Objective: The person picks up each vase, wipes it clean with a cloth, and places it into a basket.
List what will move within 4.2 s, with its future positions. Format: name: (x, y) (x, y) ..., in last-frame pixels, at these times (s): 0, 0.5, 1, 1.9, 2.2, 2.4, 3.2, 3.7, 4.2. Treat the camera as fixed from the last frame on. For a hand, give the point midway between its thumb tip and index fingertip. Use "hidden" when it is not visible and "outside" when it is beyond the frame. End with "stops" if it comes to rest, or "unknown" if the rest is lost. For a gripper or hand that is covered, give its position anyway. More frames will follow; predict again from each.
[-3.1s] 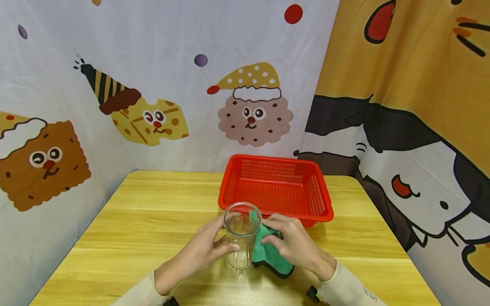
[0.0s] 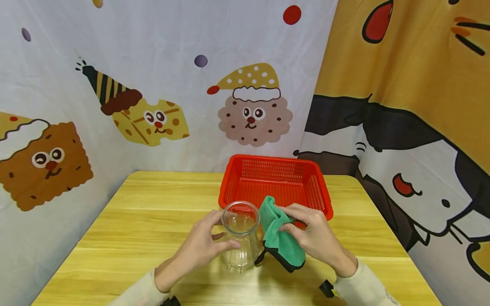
green cloth with black trim: (280, 235) (280, 238) (276, 238) (262, 237) (259, 237) (258, 238) (256, 241) (257, 244) (260, 254)
right hand: (278, 219) (277, 222) (272, 223) (259, 219) (256, 220) (254, 221) (250, 228) (250, 234) (255, 241)

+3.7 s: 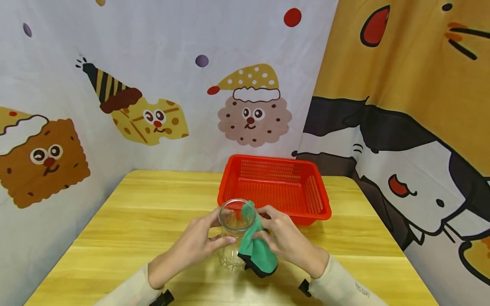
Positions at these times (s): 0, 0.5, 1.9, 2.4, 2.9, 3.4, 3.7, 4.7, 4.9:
green cloth with black trim: (256, 242) (260, 252) (266, 265) (265, 266) (265, 263) (263, 256) (262, 250) (261, 239) (262, 237)
right hand: (250, 233) (254, 239) (259, 257) (253, 252) (257, 240) (255, 235) (255, 232) (258, 219) (259, 218)

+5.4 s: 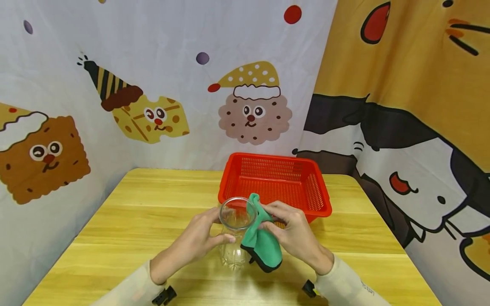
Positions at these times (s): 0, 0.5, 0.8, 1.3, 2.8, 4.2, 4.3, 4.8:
green cloth with black trim: (261, 235) (260, 236) (260, 236) (259, 240) (263, 252) (269, 264) stops
right hand: (259, 217) (258, 218) (257, 219) (255, 224) (257, 237) (259, 250) (259, 249) (258, 246)

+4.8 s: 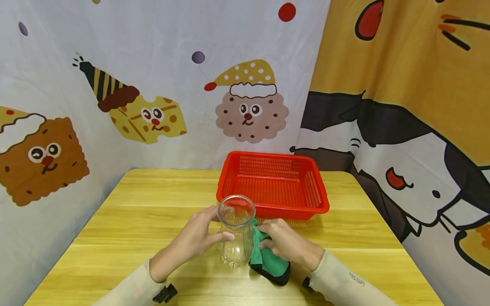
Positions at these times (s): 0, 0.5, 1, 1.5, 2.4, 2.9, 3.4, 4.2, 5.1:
green cloth with black trim: (268, 259) (268, 256) (266, 250) (265, 242) (266, 229) (263, 232) (261, 233) (260, 237) (263, 247)
right hand: (257, 243) (257, 234) (256, 230) (256, 222) (261, 211) (258, 216) (254, 220) (252, 225) (255, 236)

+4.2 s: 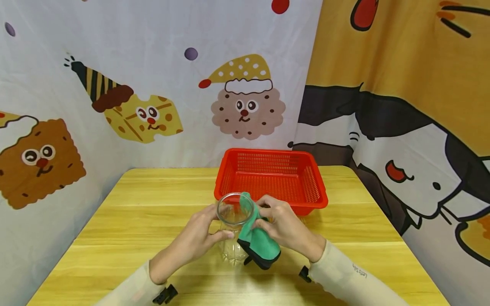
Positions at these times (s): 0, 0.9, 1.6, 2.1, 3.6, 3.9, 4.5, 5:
green cloth with black trim: (258, 235) (261, 245) (264, 254) (267, 257) (267, 257) (267, 256) (265, 248) (262, 238)
right hand: (250, 223) (253, 234) (262, 244) (259, 247) (255, 242) (255, 238) (254, 230) (253, 222)

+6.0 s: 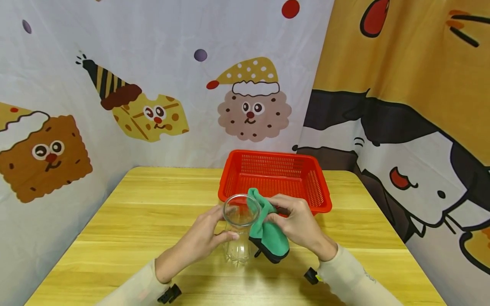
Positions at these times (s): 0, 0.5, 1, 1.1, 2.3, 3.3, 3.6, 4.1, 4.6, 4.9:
green cloth with black trim: (267, 228) (273, 229) (279, 228) (279, 228) (267, 235) (265, 241) (264, 241) (266, 246) (269, 254) (271, 259)
right hand: (262, 212) (268, 214) (275, 213) (275, 214) (261, 219) (256, 231) (256, 231) (257, 236) (260, 244) (261, 248)

